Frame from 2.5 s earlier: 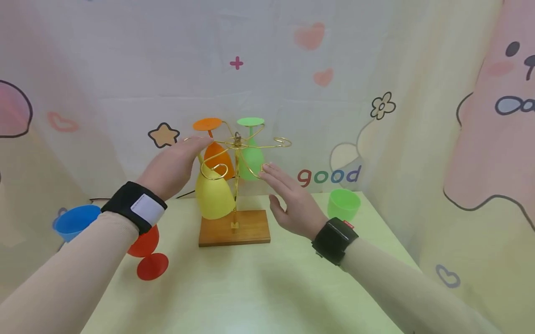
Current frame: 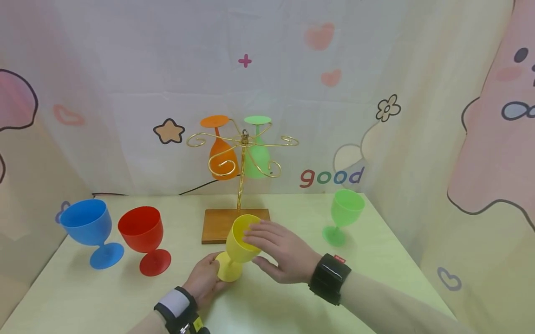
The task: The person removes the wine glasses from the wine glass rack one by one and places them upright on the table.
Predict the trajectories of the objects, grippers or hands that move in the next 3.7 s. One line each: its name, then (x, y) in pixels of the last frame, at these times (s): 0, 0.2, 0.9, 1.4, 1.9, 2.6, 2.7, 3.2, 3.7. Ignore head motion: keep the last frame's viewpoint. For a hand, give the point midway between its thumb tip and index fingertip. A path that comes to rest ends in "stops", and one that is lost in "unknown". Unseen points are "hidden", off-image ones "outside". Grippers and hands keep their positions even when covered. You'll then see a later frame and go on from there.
yellow plastic wine glass: (240, 247) (240, 246) (288, 234) (358, 240) (363, 242) (363, 243) stops
left hand: (228, 251) (228, 251) (237, 241) unknown
right hand: (253, 245) (253, 247) (297, 233) (361, 236) (366, 239) (364, 237) (362, 232) (333, 211) (317, 185)

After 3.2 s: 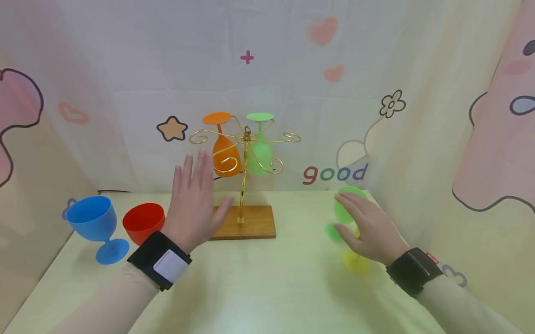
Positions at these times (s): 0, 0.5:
left hand: (230, 178) (243, 165)
right hand: (336, 208) (319, 182)

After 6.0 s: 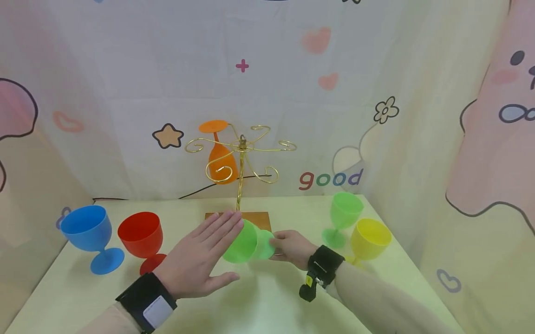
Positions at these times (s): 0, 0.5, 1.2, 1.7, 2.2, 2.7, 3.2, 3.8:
green plastic wine glass: (247, 242) (247, 239) (226, 243) (161, 263) (98, 272) (90, 271) stops
left hand: (246, 244) (250, 252) (223, 260) (160, 271) (99, 278) (94, 275) (100, 272) (179, 238)
right hand: (270, 238) (264, 242) (267, 231) (280, 225) (283, 222) unknown

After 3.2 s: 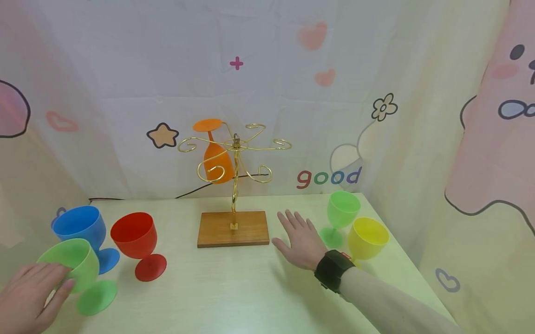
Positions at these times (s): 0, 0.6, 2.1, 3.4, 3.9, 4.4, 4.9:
orange plastic wine glass: (217, 157) (217, 157) (217, 157) (217, 157) (213, 159) (220, 162) (195, 170)
left hand: (94, 273) (172, 239) unknown

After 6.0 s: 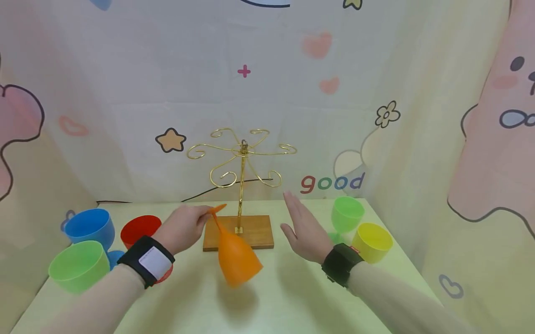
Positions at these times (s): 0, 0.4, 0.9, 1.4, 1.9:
orange plastic wine glass: hidden (254, 276) (251, 257) (251, 254) (292, 235)

